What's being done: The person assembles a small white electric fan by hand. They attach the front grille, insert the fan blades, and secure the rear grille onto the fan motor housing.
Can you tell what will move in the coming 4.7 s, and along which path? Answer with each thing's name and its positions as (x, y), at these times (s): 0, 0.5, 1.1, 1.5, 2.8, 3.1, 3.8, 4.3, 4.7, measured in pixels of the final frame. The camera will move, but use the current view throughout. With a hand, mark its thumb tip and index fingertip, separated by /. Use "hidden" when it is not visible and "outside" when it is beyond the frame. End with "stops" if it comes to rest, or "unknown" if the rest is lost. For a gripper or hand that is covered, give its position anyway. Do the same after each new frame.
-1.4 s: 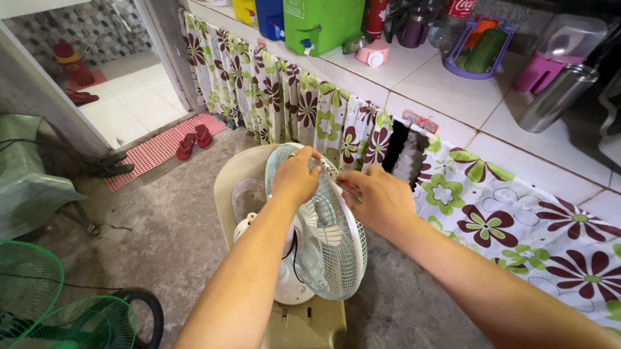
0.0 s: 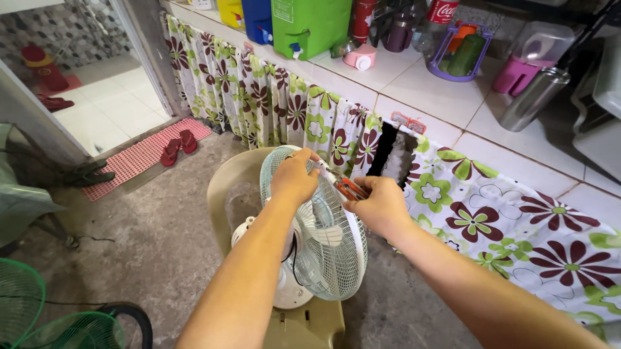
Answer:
red and silver multi-tool: (347, 187) (346, 185) (345, 184) (337, 176) (350, 179) (343, 179) (350, 218) (321, 322) hidden
left hand: (318, 172)/(316, 160) (318, 172)/(316, 162) (318, 174)/(316, 162) (319, 172)/(315, 160) (309, 174)/(308, 156) (310, 172)/(308, 158) (325, 175)/(298, 152) (373, 214)/(330, 164) (328, 306)/(303, 283)
right hand: (347, 205)/(352, 186) (349, 193)/(358, 177) (351, 193)/(347, 178) (357, 199)/(344, 179) (356, 189)/(349, 174) (345, 190)/(355, 179) (352, 237)/(357, 222) (323, 332)/(324, 320) (312, 319)/(311, 306)

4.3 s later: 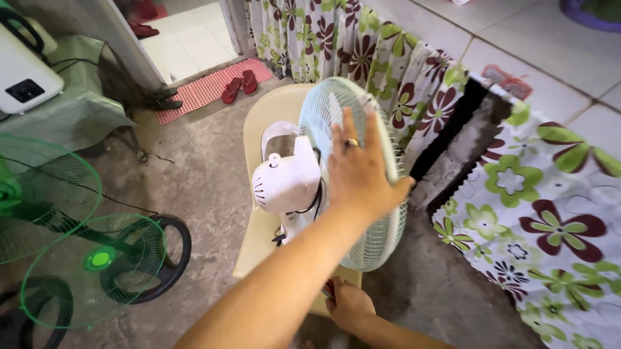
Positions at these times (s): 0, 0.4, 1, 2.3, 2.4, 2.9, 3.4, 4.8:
white electric fan body: (315, 189) (317, 192) (317, 192) (306, 197) (308, 199) (320, 192) (305, 196) (319, 190)
pale blue front fan grille: (393, 174) (393, 174) (393, 174) (375, 192) (374, 192) (377, 182) (347, 190) (350, 197)
left hand: (411, 182)/(366, 108) (339, 275)/(315, 245) (322, 294)/(313, 270) (344, 127)/(329, 100) (350, 129)/(339, 104) (395, 140)/(326, 113) (351, 162)/(313, 112) (356, 178)/(339, 120)
right hand: (331, 299)/(335, 288) (325, 282)/(327, 270) (327, 293)/(323, 276) (351, 130)/(353, 92) (354, 129)/(358, 99) (365, 118)/(347, 121) (342, 139)/(350, 136) (353, 184)/(369, 129)

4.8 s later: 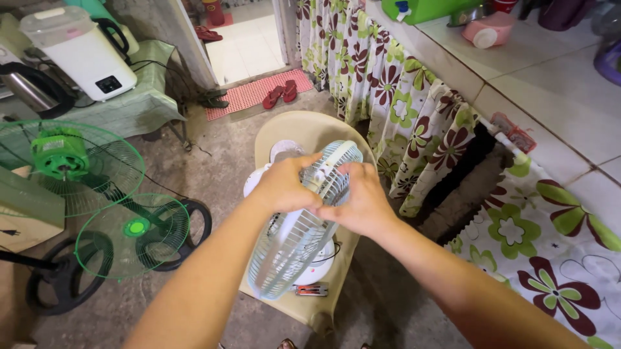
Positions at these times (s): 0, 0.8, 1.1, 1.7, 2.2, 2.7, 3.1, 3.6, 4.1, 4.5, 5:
white electric fan body: (286, 211) (284, 211) (290, 210) (292, 220) (296, 219) (287, 225) stops
pale blue front fan grille: (312, 223) (322, 228) (332, 230) (358, 247) (393, 231) (443, 197) (423, 139) (297, 129) (193, 143) (180, 186) (227, 240)
left hand: (314, 209)/(318, 156) (309, 203)/(313, 155) (307, 200)/(314, 150) (328, 222)/(351, 193) (340, 211)/(326, 190) (351, 213)/(357, 230) (302, 156)/(333, 149) (172, 188)/(182, 165) (41, 255)/(52, 231) (41, 277)/(38, 264) (152, 295)/(163, 290)
right hand: (319, 212)/(346, 167) (330, 197)/(365, 180) (352, 199)/(381, 179) (402, 212)/(407, 178) (472, 195)/(470, 163) (620, 206)/outside outside (346, 136)/(348, 93) (210, 197)/(200, 161) (183, 242)/(181, 212) (220, 305)/(225, 286)

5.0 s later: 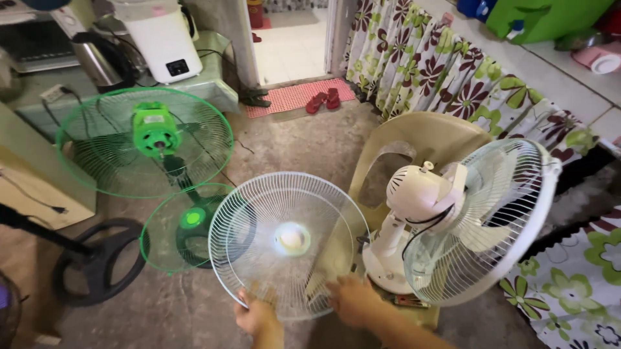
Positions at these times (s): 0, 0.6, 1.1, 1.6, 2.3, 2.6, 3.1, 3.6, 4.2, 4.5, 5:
pale blue front fan grille: (291, 239) (312, 265) (308, 271) (309, 284) (306, 269) (307, 271) (307, 245) (296, 178) (410, 106) (422, 98) (451, 81)
left hand: (243, 291)/(249, 286) (293, 322)/(290, 318) (277, 325)/(279, 329) (247, 323)/(248, 327) (272, 304)/(275, 309) (274, 299)/(277, 303) (262, 287)/(264, 287) (250, 244)/(247, 241) (357, 184)/(364, 174) (380, 172)/(387, 167) (412, 164)/(406, 159)
right hand: (331, 304)/(328, 283) (346, 316)/(348, 305) (361, 319)/(364, 302) (366, 299)/(364, 275) (342, 269)/(341, 241) (437, 205)/(432, 190) (458, 201)/(440, 180) (532, 132)/(529, 104) (441, 211)/(438, 226) (445, 211)/(435, 230) (438, 209)/(426, 223)

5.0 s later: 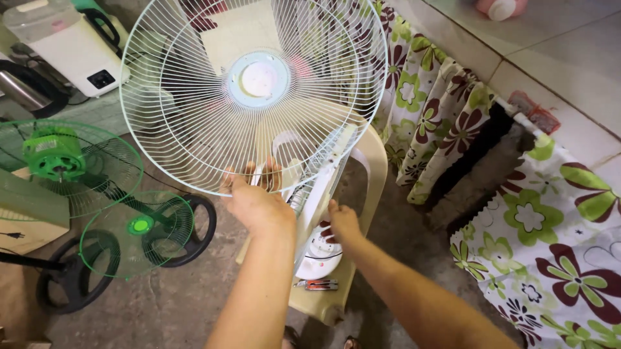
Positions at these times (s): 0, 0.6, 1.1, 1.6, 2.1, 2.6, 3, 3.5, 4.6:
white electric fan body: (306, 204) (310, 197) (301, 206) (308, 201) (304, 196) (303, 199) (298, 189) (321, 196) (304, 210)
pale blue front fan grille: (258, 80) (250, 89) (221, 67) (318, 68) (319, 151) (308, 174) (312, 176) (303, 171) (303, 171)
left hand: (235, 173)/(234, 167) (239, 173)/(225, 167) (190, 161)/(178, 144) (225, 82)/(226, 71) (257, 171)/(258, 160) (248, 183)/(241, 180) (263, 169)/(256, 155) (326, 200)/(324, 175) (320, 221)/(312, 194)
right hand: (332, 200)/(326, 214) (331, 199)/(326, 215) (333, 201)/(326, 219) (339, 211)/(332, 214) (332, 214)/(327, 216) (340, 213)/(332, 219) (331, 209)/(323, 210) stops

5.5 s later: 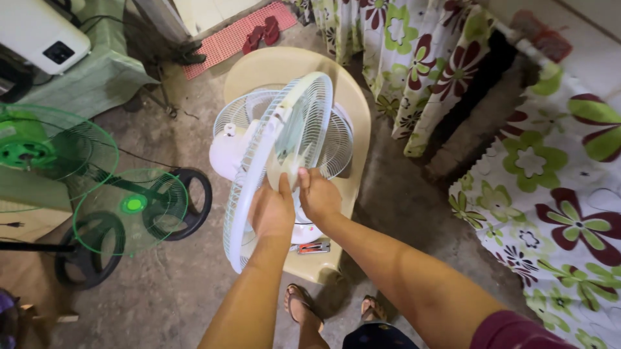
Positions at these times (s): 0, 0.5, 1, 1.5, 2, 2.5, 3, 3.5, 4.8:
white fan blade cap: (302, 179) (301, 181) (302, 182) (304, 182) (303, 181) (304, 184) (303, 182) (305, 181) (313, 186)
left hand: (284, 175)/(277, 179) (284, 184)/(274, 181) (284, 181)/(271, 176) (285, 180)/(268, 173) (286, 180)/(267, 171) (290, 185)/(269, 171) (294, 187)/(272, 178) (293, 194)/(275, 179) (297, 194)/(277, 184)
right hand: (303, 171)/(308, 182) (308, 172)/(304, 192) (299, 186)/(309, 177) (315, 171)/(312, 181) (301, 189)/(313, 172) (315, 175)/(305, 193) (296, 184)/(307, 175) (312, 177)/(307, 193) (320, 175)/(311, 198)

